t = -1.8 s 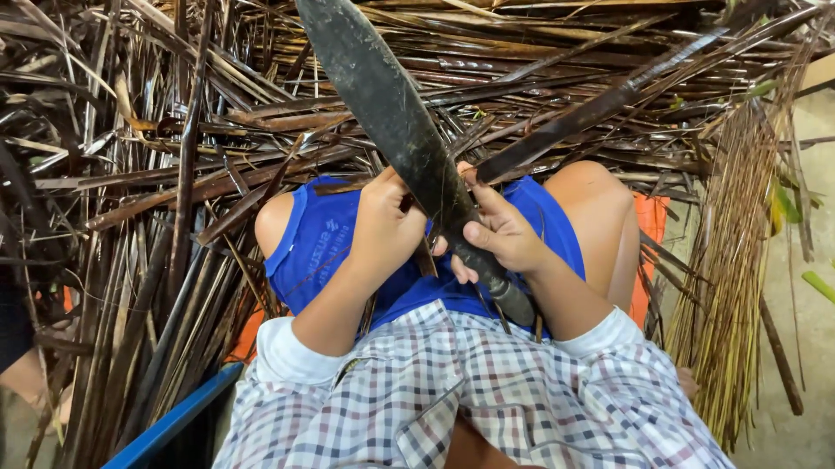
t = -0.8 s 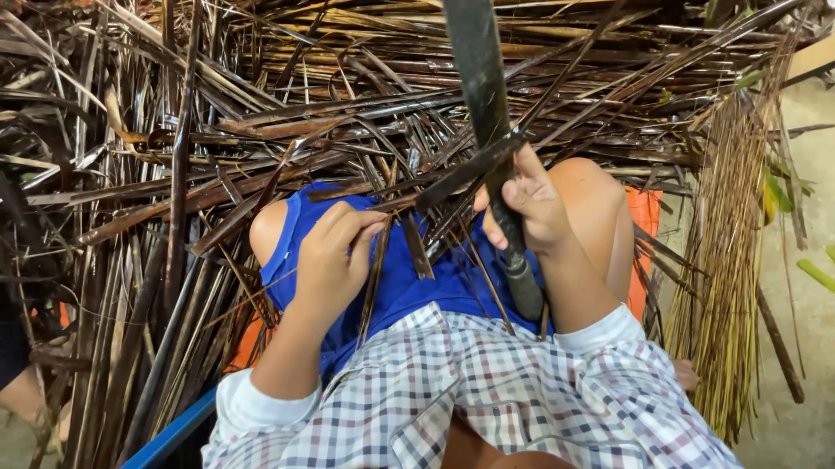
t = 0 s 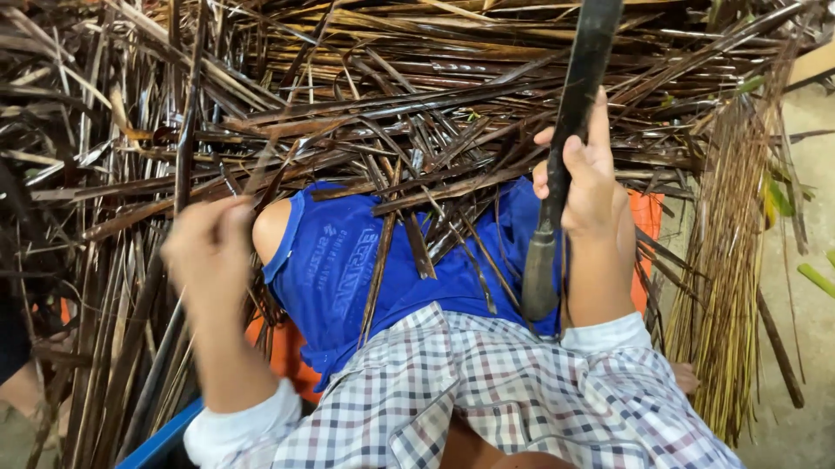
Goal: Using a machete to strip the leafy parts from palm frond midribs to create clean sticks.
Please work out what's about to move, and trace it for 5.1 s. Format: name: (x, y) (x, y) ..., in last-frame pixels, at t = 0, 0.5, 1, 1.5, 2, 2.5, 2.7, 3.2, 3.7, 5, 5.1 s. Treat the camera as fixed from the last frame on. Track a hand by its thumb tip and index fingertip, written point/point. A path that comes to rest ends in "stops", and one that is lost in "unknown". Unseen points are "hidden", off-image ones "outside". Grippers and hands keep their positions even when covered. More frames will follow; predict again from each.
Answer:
dark-bladed machete: (570, 134) (394, 176) (400, 168) (488, 154) (485, 154) (476, 152) (530, 144) (459, 203) stops
dark brown palm leaflet with thin midrib: (265, 156) (400, 217) (413, 202) (427, 183) (379, 207) (314, 236) (215, 247) (271, 211) (352, 161) hidden hidden
left hand: (238, 209)/(245, 202) (404, 201)/(403, 206) (396, 201)/(408, 200) (367, 217)/(374, 217) (318, 243)/(327, 240) (236, 279)/(250, 273) (168, 288)/(176, 278) (121, 258)/(124, 261) (271, 151)/(294, 147) (324, 145)/(326, 140) (335, 150)/(339, 145)
right hand: (571, 138)/(599, 92) (446, 241)/(450, 161) (449, 234)/(439, 170) (499, 195)/(507, 133) (498, 190)/(503, 131) (495, 191)/(495, 130) (534, 157)/(551, 105) (467, 196)/(461, 149) (493, 193)/(505, 141) (593, 155)/(606, 156) (592, 155)/(606, 154)

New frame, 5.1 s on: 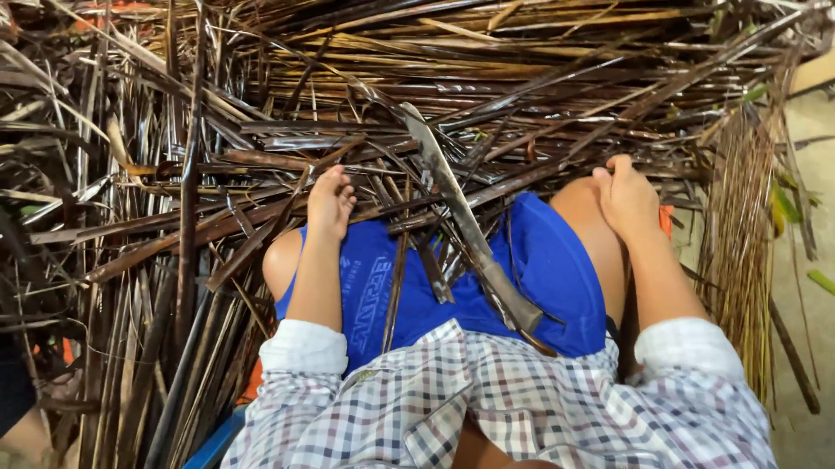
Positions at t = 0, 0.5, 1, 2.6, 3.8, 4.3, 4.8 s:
dark-bladed machete: (463, 219) (463, 219) (463, 219) (463, 219) (456, 225) (456, 196) (433, 202)
reddish-brown palm leaflet with thin midrib: hidden hidden hidden (436, 105) (347, 132) (349, 106) (493, 118)
left hand: (337, 172)/(341, 167) (356, 172)/(364, 170) (365, 176)/(374, 174) (424, 181)/(428, 162) (344, 184)/(350, 186) (359, 169)/(371, 164) (418, 208)/(420, 176)
right hand: (599, 168)/(613, 166) (556, 232)/(577, 230) (611, 255)/(623, 235) outside (431, 211)/(439, 191) (454, 192)/(443, 184) (440, 207)/(438, 160)

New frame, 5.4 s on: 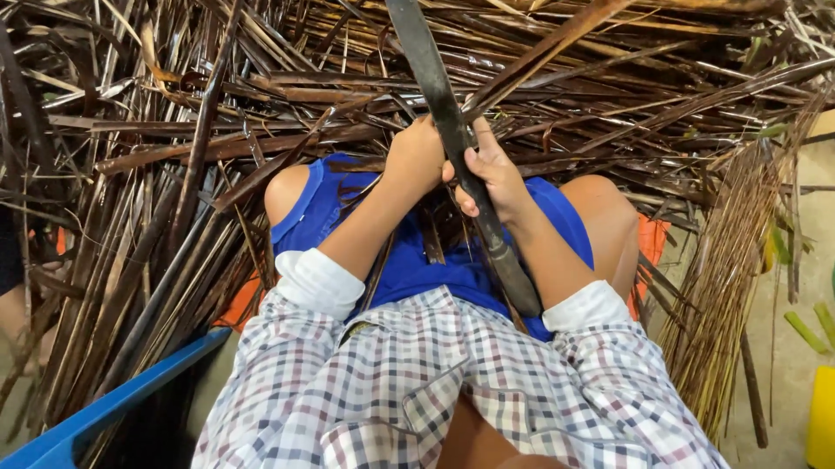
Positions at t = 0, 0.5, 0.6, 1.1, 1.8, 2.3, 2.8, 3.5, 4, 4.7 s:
dark-bladed machete: (461, 154) (436, 159) (439, 159) (445, 155) (443, 155) (443, 156) (527, 142) (464, 152) (503, 143) (553, 127)
reddish-brown palm leaflet with thin midrib: (515, 76) (483, 76) (490, 77) (497, 85) (503, 88) (499, 84) (483, 105) (487, 82) (474, 114) (413, 131)
left hand: (453, 148)/(448, 130) (413, 152)/(435, 140) (415, 152)/(428, 147) (432, 156)/(439, 155) (439, 144)/(449, 144) (424, 152)/(433, 152) (405, 166)/(406, 182) (442, 143)/(447, 133) (417, 166)/(425, 162) (291, 184)/(298, 185)
right hand: (467, 151)/(470, 109) (453, 178)/(451, 124) (456, 177)/(452, 124) (464, 175)/(461, 126) (455, 168)/(452, 124) (452, 167)/(452, 122) (529, 117)/(533, 85) (469, 145)/(469, 111) (504, 125)/(508, 93) (558, 104)/(565, 85)

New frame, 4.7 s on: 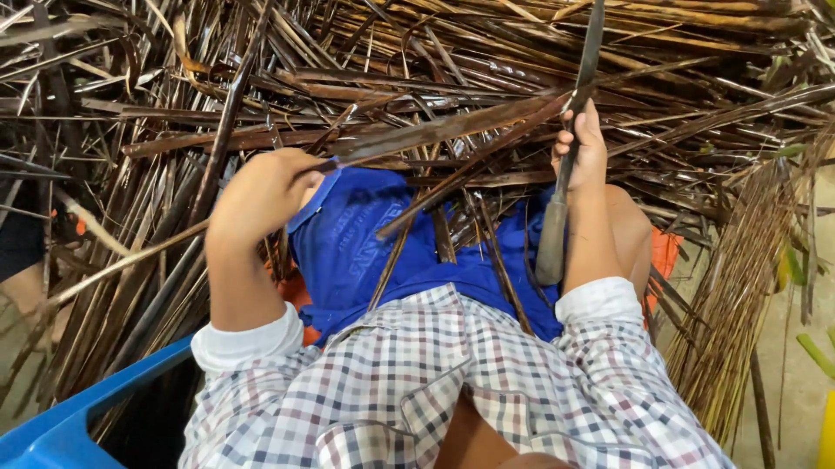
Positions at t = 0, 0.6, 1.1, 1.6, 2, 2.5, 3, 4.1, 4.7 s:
dark-bladed machete: (574, 134) (591, 136) (475, 145) (467, 146) (475, 147) (477, 147) (551, 148) (652, 150) (470, 147)
reddish-brown palm leaflet with thin midrib: (437, 130) (266, 65) (451, 68) (540, 96) (535, 122) (536, 114) (521, 118) (465, 123) (454, 172)
left hand: (317, 175)/(324, 176) (253, 118)/(256, 104) (426, 131)/(438, 103) (452, 147)/(463, 134) (465, 140)/(470, 139) (464, 146)/(478, 140) (426, 160)/(448, 141) (300, 145)/(312, 119) (450, 169)/(459, 163)
right hand: (580, 112)/(587, 94) (599, 115)/(629, 100) (489, 179)/(507, 110) (481, 173)/(485, 116) (490, 173)/(482, 128) (488, 170)/(485, 119) (555, 136)/(557, 105) (674, 127)/(684, 103) (486, 182)/(487, 120)

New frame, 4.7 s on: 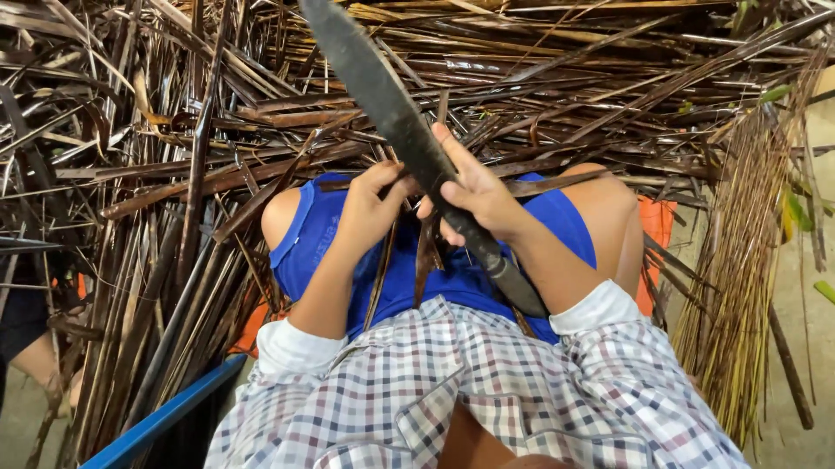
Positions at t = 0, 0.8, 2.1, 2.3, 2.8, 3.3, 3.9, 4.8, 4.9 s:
dark-bladed machete: (421, 156) (455, 148) (460, 147) (452, 147) (490, 146) (498, 145) (532, 139) (556, 128) (544, 123)
reddish-brown palm leaflet with thin midrib: (415, 182) (413, 164) (441, 140) (442, 144) (454, 149) (449, 152) (450, 158) (366, 128) (393, 104)
left hand: (410, 180)/(418, 172) (374, 194)/(384, 186) (442, 157)/(454, 151) (437, 156)/(449, 157) (421, 171)/(428, 170) (394, 188)/(399, 187) (379, 206)/(384, 209) (308, 165)/(312, 164) (335, 148)/(337, 141)
right hand: (442, 190)/(436, 125) (467, 174)/(465, 110) (472, 177)/(472, 112) (468, 179)/(468, 116) (491, 159)/(494, 99) (502, 151)/(503, 93) (535, 129)/(538, 77) (554, 102)/(593, 67) (545, 107)/(580, 75)

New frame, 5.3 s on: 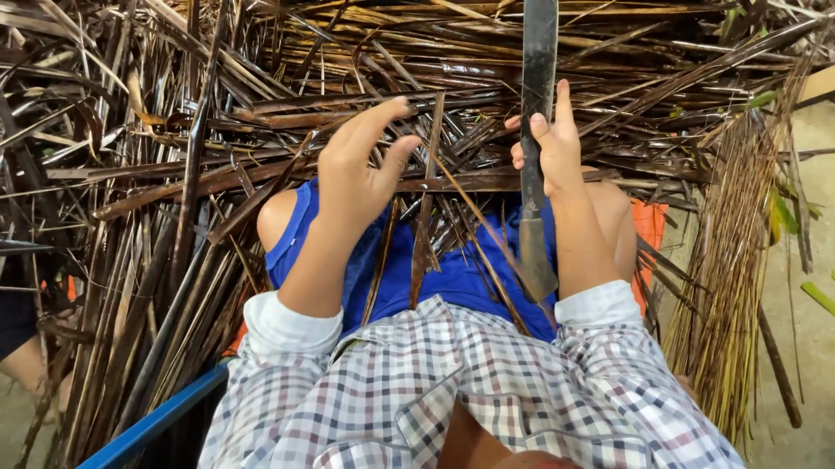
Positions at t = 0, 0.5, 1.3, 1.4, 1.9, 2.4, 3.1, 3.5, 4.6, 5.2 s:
dark-bladed machete: (534, 130) (534, 129) (495, 145) (490, 146) (449, 150) (456, 157) (447, 160) (468, 155) (530, 137) (421, 155)
reddish-brown palm leaflet with thin midrib: (437, 163) (367, 48) (487, 100) (485, 101) (499, 114) (493, 118) (484, 120) (463, 134) (430, 120) (447, 153)
left hand: (412, 140)/(405, 109) (363, 96)/(374, 57) (368, 186)/(386, 173) (369, 189)/(385, 175) (429, 151)/(445, 150) (421, 156)/(428, 161) (417, 162)/(425, 163) (398, 175)/(408, 171) (333, 158)/(340, 153) (403, 168)/(409, 169)
right hand: (535, 112)/(568, 82) (536, 118)/(561, 74) (494, 152)/(507, 94) (491, 154)/(504, 97) (464, 184)/(471, 115) (464, 180)/(454, 138) (458, 180)/(470, 134) (474, 166)/(480, 125) (529, 130)/(575, 85) (443, 187)/(441, 131)

